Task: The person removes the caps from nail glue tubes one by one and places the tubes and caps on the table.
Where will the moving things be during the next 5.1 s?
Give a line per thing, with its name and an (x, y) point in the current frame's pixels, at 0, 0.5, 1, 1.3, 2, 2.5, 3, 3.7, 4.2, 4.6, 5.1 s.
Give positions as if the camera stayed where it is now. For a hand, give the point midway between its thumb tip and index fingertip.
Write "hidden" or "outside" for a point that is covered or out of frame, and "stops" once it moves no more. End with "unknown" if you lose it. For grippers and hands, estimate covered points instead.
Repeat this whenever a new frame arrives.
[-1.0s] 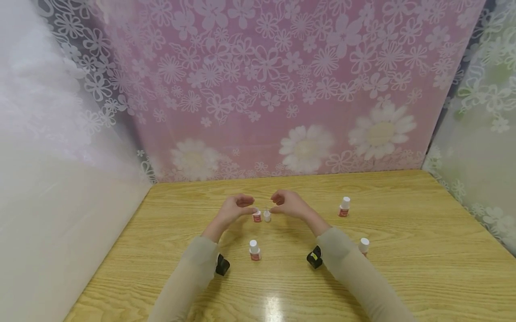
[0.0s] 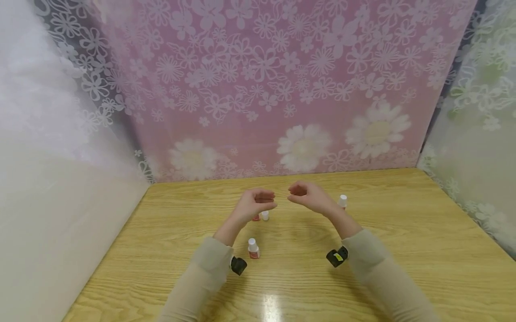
left hand: (281, 199) (292, 200) (304, 202) (316, 203) (334, 197) (340, 202) (344, 205) (349, 209) stops
right hand: (292, 194) (315, 189) (337, 191) (347, 193) (352, 194) (348, 197) (346, 199) stops

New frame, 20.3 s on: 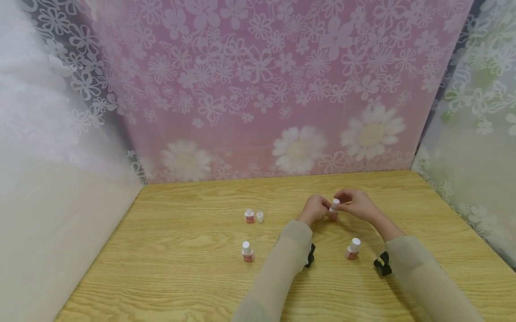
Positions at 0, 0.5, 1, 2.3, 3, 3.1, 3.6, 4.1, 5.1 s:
right hand: (338, 201) (338, 202) (339, 201) (339, 202) (338, 200) (337, 201) (338, 203) (339, 201) (342, 191)

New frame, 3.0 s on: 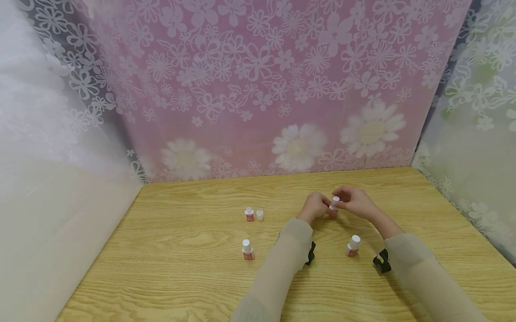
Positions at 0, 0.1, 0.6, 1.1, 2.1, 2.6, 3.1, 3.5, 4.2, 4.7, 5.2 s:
white glue cap with brush: (335, 199) (336, 200) (335, 199) (336, 200) (339, 191) (340, 189) (339, 191) (340, 192) (341, 191) (347, 188) (350, 190)
right hand: (338, 198) (337, 199) (338, 201) (339, 199) (342, 189) (342, 187) (342, 190) (343, 190) (344, 189) (351, 184) (356, 185)

